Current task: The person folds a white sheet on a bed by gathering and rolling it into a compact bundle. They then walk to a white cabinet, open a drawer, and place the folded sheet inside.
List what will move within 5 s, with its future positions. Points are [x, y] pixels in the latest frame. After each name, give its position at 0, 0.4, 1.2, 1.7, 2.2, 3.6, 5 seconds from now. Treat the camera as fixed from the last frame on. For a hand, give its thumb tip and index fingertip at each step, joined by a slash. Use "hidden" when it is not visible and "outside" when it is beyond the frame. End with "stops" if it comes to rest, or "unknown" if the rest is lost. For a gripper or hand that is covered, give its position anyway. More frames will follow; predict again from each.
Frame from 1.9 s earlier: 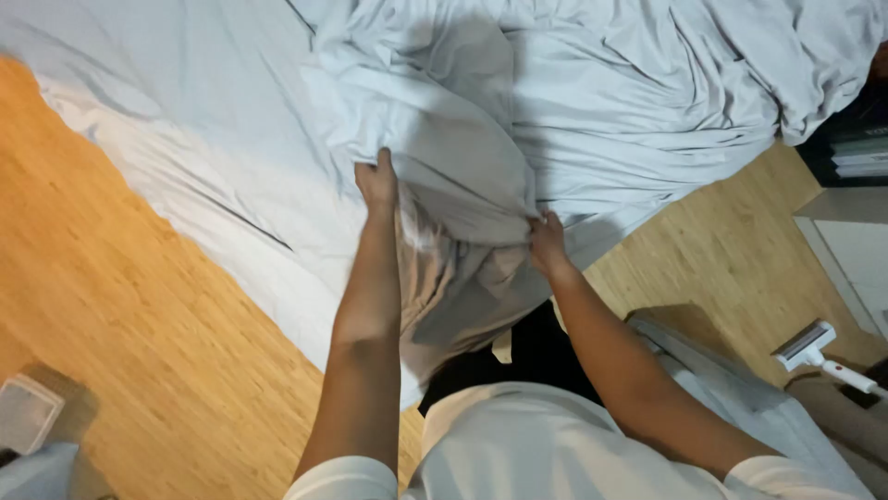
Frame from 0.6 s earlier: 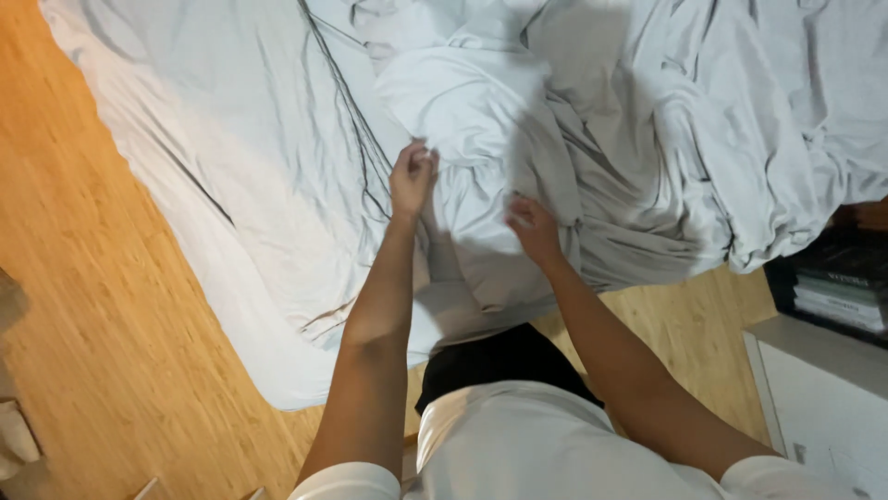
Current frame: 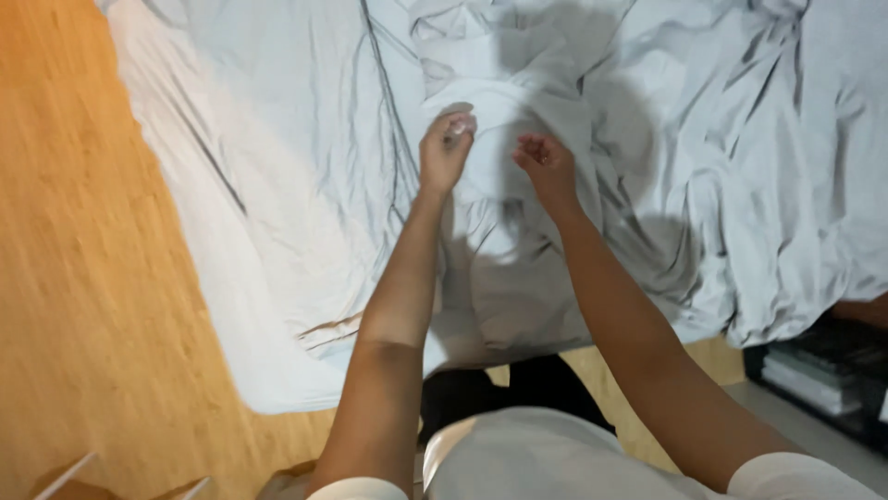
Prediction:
crumpled white sheet: [624, 167] [620, 151] [612, 126] [613, 127] [614, 164] [663, 219] [670, 181]
left hand: [472, 130]/[468, 114] [472, 124]/[431, 58] [470, 84]/[475, 74] [482, 156]/[443, 148] [497, 241]/[459, 220] [685, 343]/[688, 333] [782, 312]/[789, 284]
right hand: [512, 153]/[520, 140] [490, 127]/[503, 50] [479, 85]/[477, 59] [481, 90]/[493, 62] [508, 186]/[526, 145] [712, 289]/[713, 282] [783, 273]/[762, 266]

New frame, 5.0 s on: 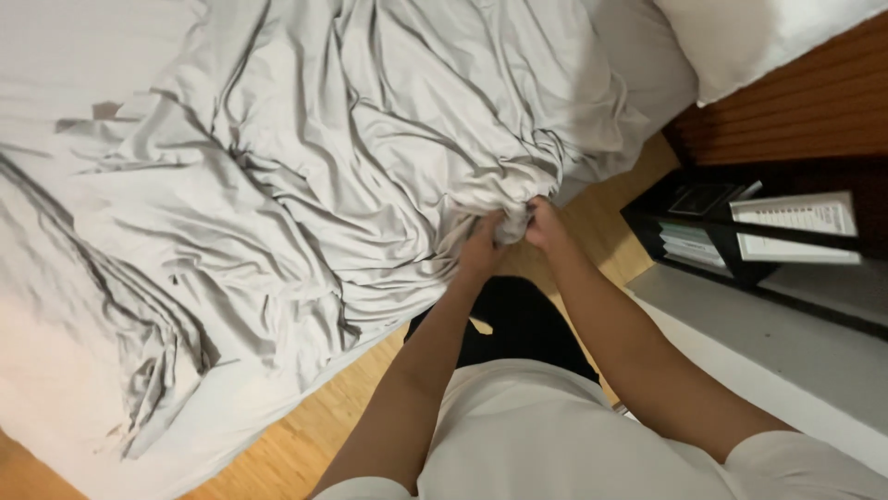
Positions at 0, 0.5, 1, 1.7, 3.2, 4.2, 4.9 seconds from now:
crumpled white sheet: [361, 160] [356, 164] [367, 165] [364, 162] [352, 93] [344, 107] [348, 116]
left hand: [506, 240]/[503, 210] [507, 198]/[501, 221] [493, 218]/[485, 230] [504, 189]/[485, 207] [494, 7]/[486, 8] [445, 3]/[443, 1] [473, 47]/[443, 39]
right hand: [517, 194]/[511, 190] [570, 151]/[604, 134] [600, 126]/[598, 119] [580, 110]/[586, 110] outside outside outside

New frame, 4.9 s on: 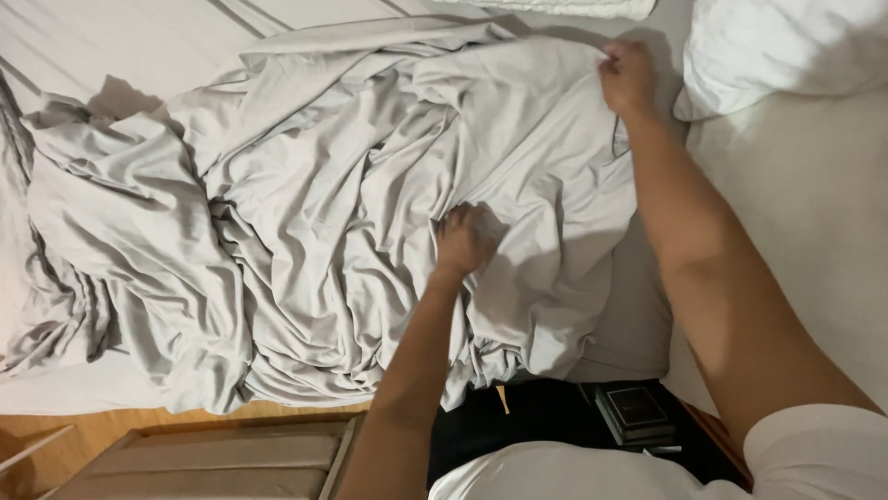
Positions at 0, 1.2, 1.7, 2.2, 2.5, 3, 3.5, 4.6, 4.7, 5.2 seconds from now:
crumpled white sheet: [354, 215] [357, 248] [361, 253] [355, 267] [355, 253] [349, 256] [349, 240] [350, 242] [349, 249] [295, 268]
left hand: [500, 237]/[481, 206] [554, 359]/[543, 334] [557, 380]/[556, 368] [546, 367]/[541, 351] [563, 385]/[563, 351] [584, 385]/[586, 358] [573, 350]/[579, 333] [543, 344]/[546, 343] [553, 367]/[526, 347] [405, 354]/[400, 330]
right hand: [604, 56]/[604, 50] [560, 298]/[593, 272] [588, 325]/[593, 315] [538, 332]/[548, 310] [564, 337]/[577, 315] [571, 293]/[578, 282] [626, 173]/[647, 172] [619, 136]/[654, 120] [622, 128]/[670, 108] [429, 174]/[438, 160]

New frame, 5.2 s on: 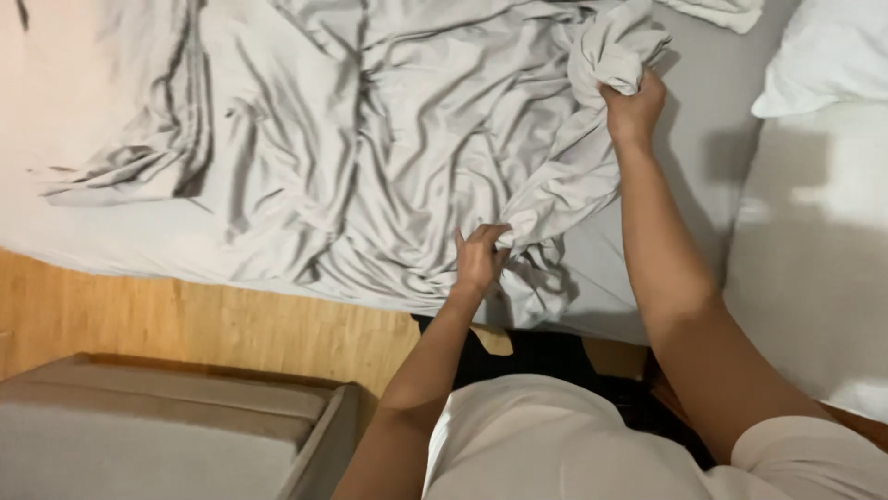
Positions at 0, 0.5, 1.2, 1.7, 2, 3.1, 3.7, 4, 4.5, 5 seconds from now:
crumpled white sheet: [437, 146] [371, 142] [305, 156] [322, 145] [330, 137] [370, 126] [345, 120] [344, 114] [366, 135] [346, 105]
left hand: [505, 253]/[510, 226] [368, 222]/[369, 206] [214, 234]/[214, 220] [259, 201]/[253, 175] [300, 169]/[302, 164] [333, 68]/[325, 40] [303, 39]/outside [290, 6]/outside [304, 3]/outside [335, 91]/[336, 53]
right hand: [597, 79]/[613, 65] [454, 12]/outside [262, 22]/outside [295, 142]/[299, 128] [322, 171]/[327, 164] [456, 95]/[478, 91] [419, 62]/[444, 32] [439, 62]/[467, 44] [453, 72]/[458, 64] [432, 82]/[452, 65]

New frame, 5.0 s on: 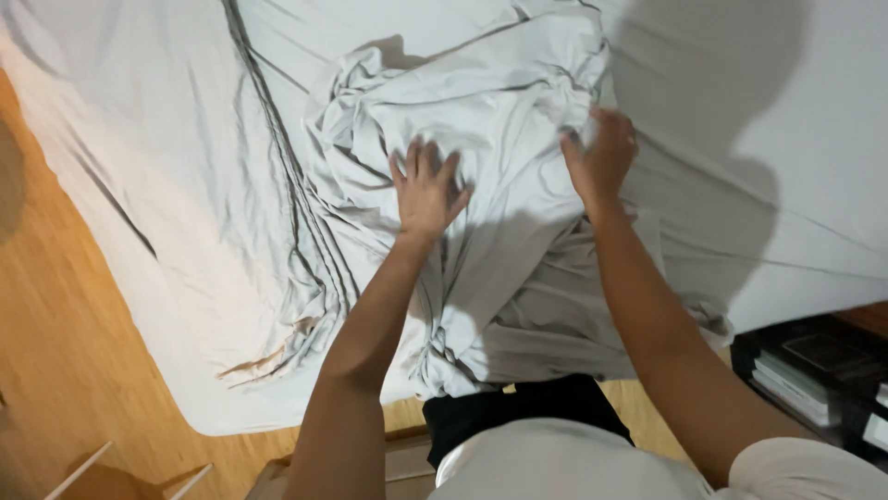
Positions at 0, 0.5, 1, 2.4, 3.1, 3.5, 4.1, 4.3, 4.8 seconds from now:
crumpled white sheet: [486, 201] [493, 216] [511, 217] [508, 212] [507, 207] [503, 202] [498, 208] [496, 220] [506, 240]
left hand: [468, 191]/[458, 154] [485, 275]/[485, 243] [532, 232]/[513, 212] [547, 157]/[539, 129] [512, 97]/[493, 54] [429, 39]/[423, 28] [568, 252]/[559, 218] [546, 307]/[542, 275] [506, 360]/[501, 346]
right hand: [567, 136]/[591, 112] [595, 229]/[602, 221] [614, 247]/[627, 240] [602, 202]/[604, 206] [599, 195]/[602, 201] [611, 204]/[611, 203] [611, 262]/[623, 234] [632, 292]/[635, 280] [613, 341]/[639, 326]

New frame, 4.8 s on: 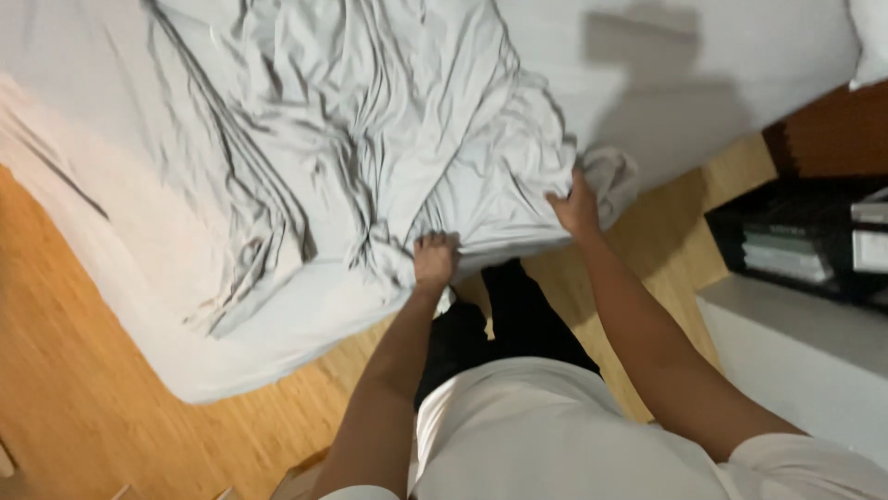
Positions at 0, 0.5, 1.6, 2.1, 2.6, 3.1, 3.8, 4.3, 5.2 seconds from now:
crumpled white sheet: [423, 125] [426, 164] [440, 161] [439, 171] [439, 184] [407, 194] [414, 175] [420, 161] [427, 174]
left hand: [461, 255]/[454, 244] [426, 315]/[416, 305] [570, 250]/[537, 227] [475, 270]/[458, 256] [373, 305]/[372, 305] [358, 306]/[328, 290] [326, 315]/[312, 312] [500, 257]/[481, 221] [514, 253]/[512, 252]
right hand: [545, 193]/[567, 175] [569, 232]/[588, 214] [559, 230]/[561, 207] [571, 221]/[575, 209] [576, 259]/[596, 249] [512, 242]/[543, 217] [635, 148]/[666, 148] [552, 197]/[552, 182] [565, 173]/[573, 161]

